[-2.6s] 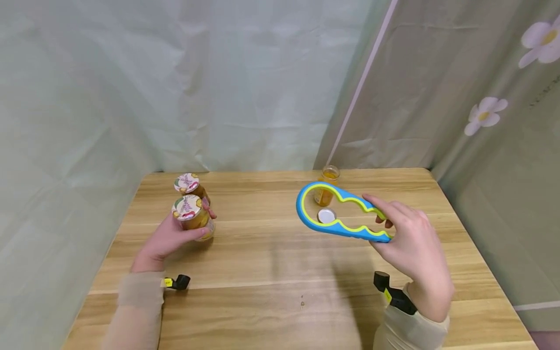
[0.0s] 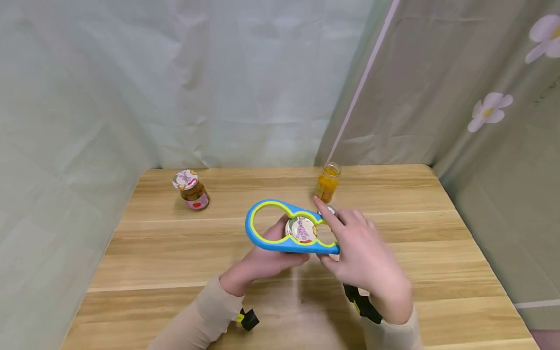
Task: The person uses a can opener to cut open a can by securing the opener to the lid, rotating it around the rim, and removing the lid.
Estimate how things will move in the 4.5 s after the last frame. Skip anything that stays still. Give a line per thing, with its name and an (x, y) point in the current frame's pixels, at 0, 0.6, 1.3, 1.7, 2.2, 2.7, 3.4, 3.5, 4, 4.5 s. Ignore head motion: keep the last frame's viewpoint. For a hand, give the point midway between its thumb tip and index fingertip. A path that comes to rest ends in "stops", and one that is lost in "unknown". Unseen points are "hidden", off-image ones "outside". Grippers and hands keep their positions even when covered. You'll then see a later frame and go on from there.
blue and green jar opener: (292, 227) (291, 226) (291, 232) (292, 233) (292, 237) (291, 243) (292, 248) (292, 246) (295, 232) (290, 241)
white patterned jar lid: (302, 229) (300, 228) (301, 234) (301, 234) (301, 237) (300, 243) (301, 247) (301, 245) (305, 232) (301, 241)
left hand: (302, 237) (301, 235) (301, 244) (301, 246) (301, 248) (300, 253) (301, 258) (301, 258) (300, 254) (300, 254)

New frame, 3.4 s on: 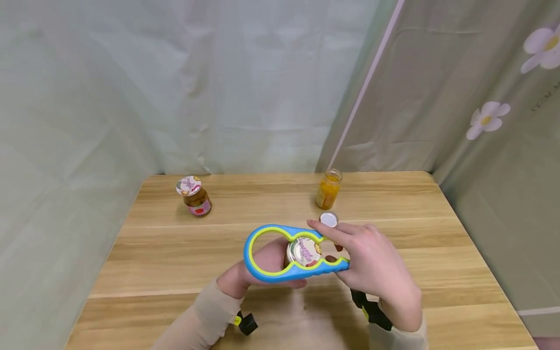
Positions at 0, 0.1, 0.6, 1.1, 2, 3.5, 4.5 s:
blue and green jar opener: (295, 253) (295, 251) (298, 237) (294, 246) (307, 229) (336, 203) (333, 205)
small glass jar of yellow fruit: (291, 256) (290, 256) (298, 257) (290, 254) (296, 252) (284, 221) (290, 199)
white patterned jar lid: (304, 252) (304, 250) (308, 237) (304, 246) (317, 231) (343, 207) (341, 210)
left hand: (303, 263) (304, 263) (303, 259) (303, 259) (302, 255) (285, 224) (292, 203)
right hand: (317, 241) (317, 241) (319, 234) (316, 238) (326, 227) (348, 210) (348, 212)

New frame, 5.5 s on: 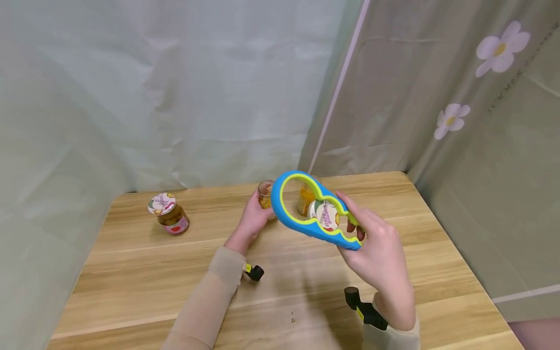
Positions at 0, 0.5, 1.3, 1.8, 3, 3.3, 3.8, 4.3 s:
blue and green jar opener: (317, 210) (315, 210) (315, 210) (317, 210) (311, 211) (310, 212) (308, 214) (299, 222)
white patterned jar lid: (325, 215) (324, 214) (323, 215) (326, 215) (320, 215) (318, 216) (317, 218) (308, 225)
left hand: (268, 196) (264, 194) (260, 195) (260, 194) (242, 188) (233, 184) (234, 186) (266, 206)
right hand: (330, 216) (329, 217) (327, 217) (330, 217) (325, 218) (324, 218) (322, 219) (313, 225)

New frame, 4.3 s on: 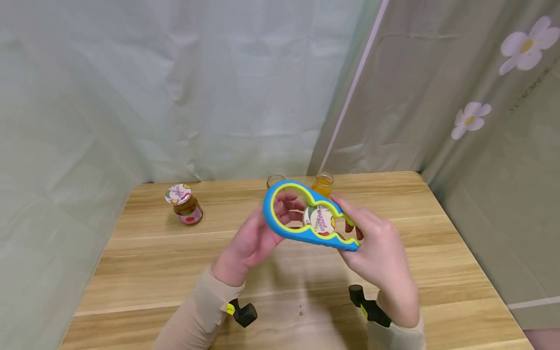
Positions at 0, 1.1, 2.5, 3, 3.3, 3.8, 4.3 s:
blue and green jar opener: (312, 217) (300, 236) (294, 248) (318, 217) (344, 198) stops
white patterned jar lid: (320, 220) (311, 236) (305, 247) (285, 221) (274, 215) (271, 209) (273, 214)
left hand: (279, 200) (302, 225) (292, 236) (273, 217) (266, 211) (264, 210) (269, 216)
right hand: (325, 220) (319, 229) (311, 235) (332, 216) (352, 204) stops

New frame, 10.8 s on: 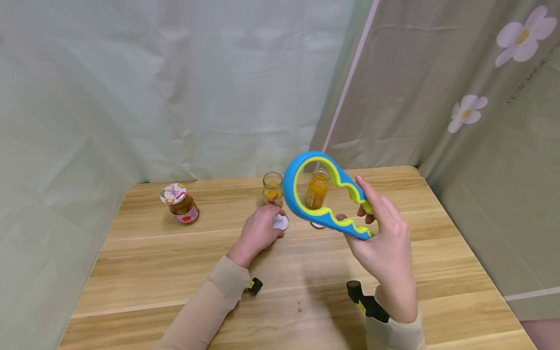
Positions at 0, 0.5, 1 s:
left hand: (275, 225) (274, 216) (247, 202)

